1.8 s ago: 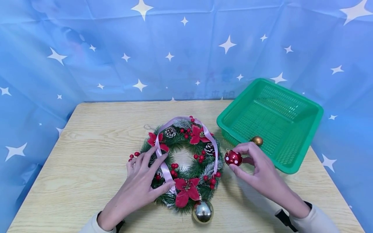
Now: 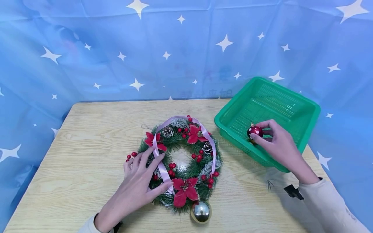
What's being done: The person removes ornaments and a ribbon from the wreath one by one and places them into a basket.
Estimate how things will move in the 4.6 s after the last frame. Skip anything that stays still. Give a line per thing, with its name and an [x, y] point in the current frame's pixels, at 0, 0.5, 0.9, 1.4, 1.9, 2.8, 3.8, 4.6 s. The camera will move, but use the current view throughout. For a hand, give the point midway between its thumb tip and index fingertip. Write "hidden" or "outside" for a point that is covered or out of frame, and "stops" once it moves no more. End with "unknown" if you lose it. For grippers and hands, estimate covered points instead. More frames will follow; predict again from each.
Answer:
silver ball ornament: [200, 212] [200, 212] [200, 212] [200, 212] [200, 212] [200, 212] [205, 204] [215, 199]
right hand: [259, 132] [255, 135] [252, 136] [254, 139] [254, 138] [241, 136] [211, 159] [214, 154]

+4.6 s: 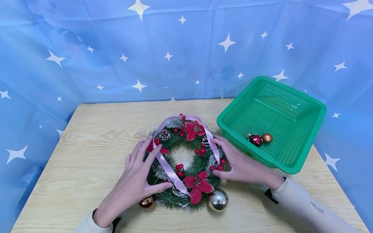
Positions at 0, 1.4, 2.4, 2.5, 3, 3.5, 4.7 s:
silver ball ornament: [218, 201] [224, 194] [225, 185] [225, 185] [226, 185] [228, 183] [231, 174]
shiny bronze ball ornament: [146, 201] [154, 207] [158, 207] [158, 207] [163, 210] stops
right hand: [216, 155] [216, 155] [215, 149] [217, 149] [226, 155] [230, 174] [231, 176]

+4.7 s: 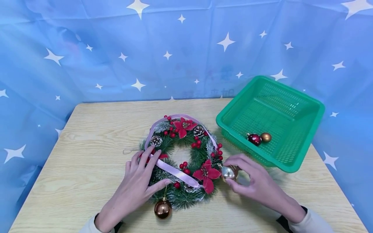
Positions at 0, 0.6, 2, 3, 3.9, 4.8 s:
silver ball ornament: [230, 173] [227, 160] [262, 137] [264, 140] [263, 143] [261, 142]
right hand: [230, 175] [230, 162] [267, 136] [263, 141] [263, 144] [263, 139]

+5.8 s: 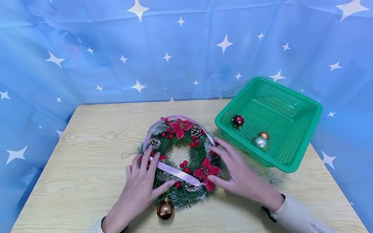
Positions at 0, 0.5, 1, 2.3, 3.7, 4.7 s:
shiny bronze ball ornament: [165, 210] [167, 210] [174, 210] [180, 212] [198, 210] [206, 207]

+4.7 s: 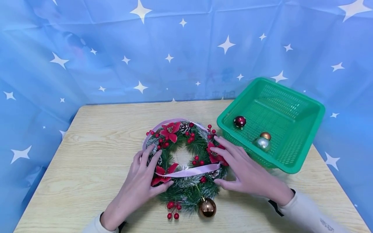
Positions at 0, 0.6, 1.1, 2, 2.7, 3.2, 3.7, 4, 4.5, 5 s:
shiny bronze ball ornament: [207, 208] [210, 207] [210, 207] [210, 208] [210, 206] [212, 201] [214, 195] [217, 188] [222, 177] [232, 160]
right hand: [217, 165] [216, 188] [217, 202] [213, 211] [211, 212] [214, 205] [216, 197] [219, 191] [225, 180] [237, 162]

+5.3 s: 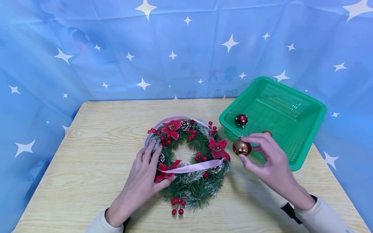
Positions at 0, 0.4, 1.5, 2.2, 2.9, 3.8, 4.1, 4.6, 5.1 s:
shiny bronze ball ornament: [242, 147] [250, 140] [256, 130] [253, 131] [252, 135] [248, 134] stops
right hand: [247, 148] [255, 142] [260, 130] [256, 131] [254, 137] [247, 136] [226, 156] [214, 167] [212, 165]

